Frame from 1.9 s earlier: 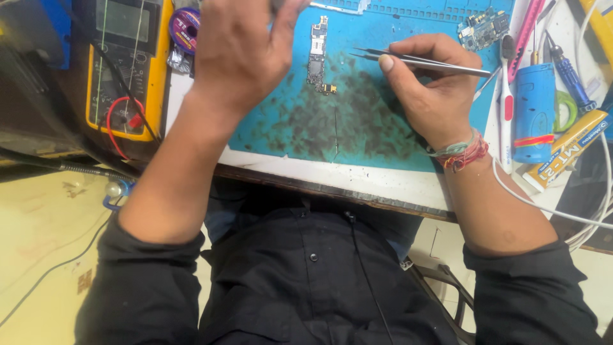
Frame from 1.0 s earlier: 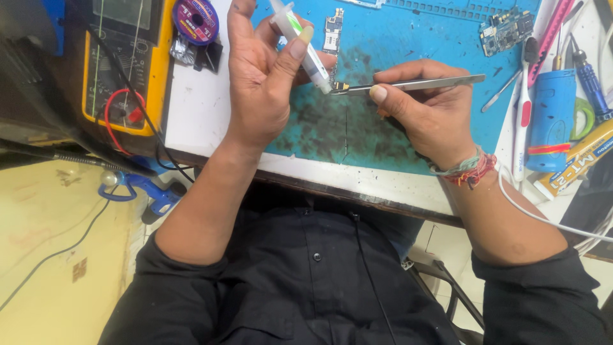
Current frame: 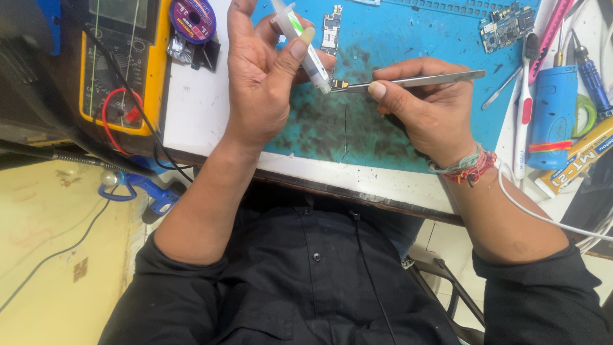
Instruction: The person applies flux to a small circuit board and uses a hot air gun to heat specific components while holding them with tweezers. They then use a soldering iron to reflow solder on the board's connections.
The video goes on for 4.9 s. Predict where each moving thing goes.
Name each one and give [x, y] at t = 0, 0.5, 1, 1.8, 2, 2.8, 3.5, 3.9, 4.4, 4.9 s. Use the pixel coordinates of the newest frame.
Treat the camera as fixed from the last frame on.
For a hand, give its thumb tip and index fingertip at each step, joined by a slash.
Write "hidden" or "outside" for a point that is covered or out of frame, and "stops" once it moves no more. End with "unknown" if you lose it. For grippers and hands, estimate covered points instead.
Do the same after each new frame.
metal tweezers: [414, 81] [413, 81] [413, 82] [412, 83] [416, 77] [405, 86] [404, 87] [406, 87] [424, 73] [428, 60]
white flux syringe with green label: [303, 45] [302, 44] [303, 45] [295, 43] [263, 20] [267, 15] stops
left hand: [302, 42]/outside [302, 43]/outside [302, 42]/outside [293, 37]/outside [278, 28]/outside [325, 106]/[314, 72] stops
right hand: [378, 87]/[380, 76] [377, 87]/[379, 76] [377, 86]/[379, 75] [376, 89]/[378, 80] [380, 80]/[383, 73] [369, 87]/[372, 78] [368, 86]/[370, 77] [368, 87]/[372, 78] [385, 73]/[392, 63] [397, 64]/[402, 51]

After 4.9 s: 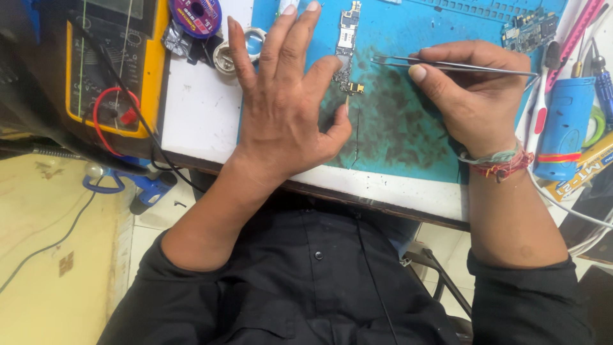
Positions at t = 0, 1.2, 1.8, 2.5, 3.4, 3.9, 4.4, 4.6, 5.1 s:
metal tweezers: [452, 66] [436, 89] [422, 97] [422, 97] [423, 98] [429, 91] [425, 98] [422, 102] [422, 102]
left hand: [344, 106]/[335, 70] [340, 110]/[328, 77] [334, 113]/[323, 87] [335, 114]/[322, 88] [335, 114]/[323, 89] [335, 114]/[323, 89] [340, 111]/[324, 82] stops
right hand: [418, 68]/[425, 55] [397, 91]/[404, 80] [382, 98]/[389, 90] [381, 100]/[388, 91] [380, 100]/[389, 91] [390, 91]/[399, 82] [384, 95]/[393, 90] [382, 99]/[391, 91] [382, 100]/[392, 93]

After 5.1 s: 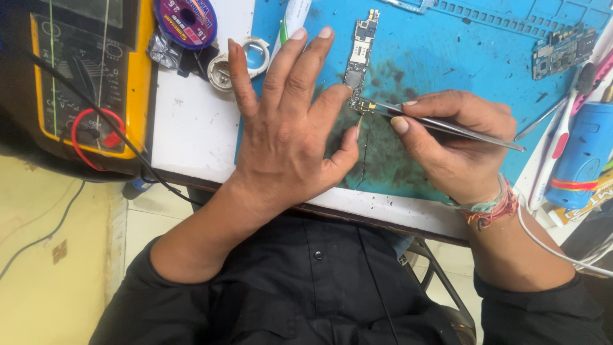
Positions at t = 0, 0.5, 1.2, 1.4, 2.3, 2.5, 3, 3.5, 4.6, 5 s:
metal tweezers: [446, 127] [448, 126] [447, 126] [447, 126] [452, 113] [475, 118] [413, 130] [418, 135] [436, 151] [391, 188]
narrow phone circuit board: [359, 61] [360, 62] [359, 62] [358, 61] [364, 64] [364, 64] [368, 77] [375, 103] [382, 143] [373, 146]
black and yellow hot air gun: hidden hidden hidden hidden hidden hidden [2, 114] hidden [308, 110] [434, 149]
left hand: [354, 131]/[341, 101] [351, 133]/[341, 101] [350, 133]/[340, 101] [350, 132]/[340, 101] [350, 145]/[345, 122] [248, 173]/[224, 147] [56, 130]/[26, 112] [23, 107]/outside [287, 192]/[247, 165] [323, 243]/[313, 211]
right hand: [401, 120]/[413, 112] [402, 119]/[413, 109] [401, 120]/[412, 113] [401, 119]/[412, 111] [417, 104]/[423, 91] [442, 106]/[439, 83] [382, 132]/[391, 113] [399, 129]/[396, 123] [383, 150]/[391, 160] [362, 178]/[363, 199]

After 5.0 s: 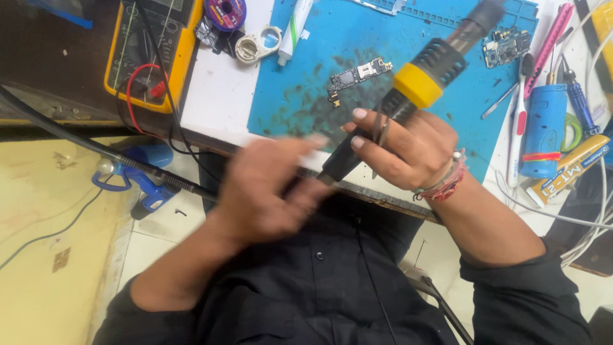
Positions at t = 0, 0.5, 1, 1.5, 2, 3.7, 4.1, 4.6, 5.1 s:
metal tweezers: [380, 132] [387, 122] [383, 122] [382, 121] [399, 116] [422, 54] [423, 55] [445, 57] [424, 89]
narrow phone circuit board: [357, 76] [357, 76] [357, 76] [357, 76] [357, 76] [376, 64] [372, 61] [371, 53] [373, 63]
black and yellow hot air gun: [414, 91] [422, 83] [416, 83] [415, 83] [435, 76] hidden [327, 11] [320, 18] [324, 24]
left hand: [319, 186]/[311, 146] [92, 43]/[6, 9] [89, 38]/outside [40, 27]/[20, 11] [219, 212]/[248, 206] unknown
right hand: [355, 131]/[355, 136] [361, 123]/[365, 127] [365, 123]/[363, 126] [365, 124]/[360, 125] [370, 116]/[381, 113] [402, 70]/[407, 43] [412, 59]/[406, 45] [424, 49]/[428, 29] [401, 79]/[396, 70]

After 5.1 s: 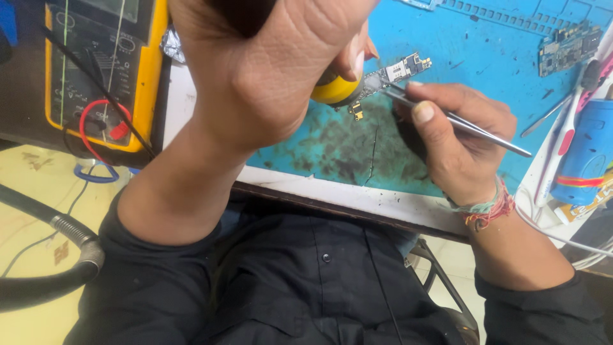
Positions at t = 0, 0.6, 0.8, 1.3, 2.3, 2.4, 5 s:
metal tweezers: [450, 117] [444, 124] [442, 125] stops
black and yellow hot air gun: [331, 82] [324, 69] [324, 69] [324, 68] [322, 68] [322, 68] hidden
left hand: outside/[348, 43] outside/[333, 35] outside/[334, 33] outside/[336, 36] outside/[334, 39] outside/[333, 40] unknown
right hand: [422, 103]/[416, 89] [406, 110]/[413, 109] [403, 110]/[410, 108] [400, 112]/[406, 108] stops

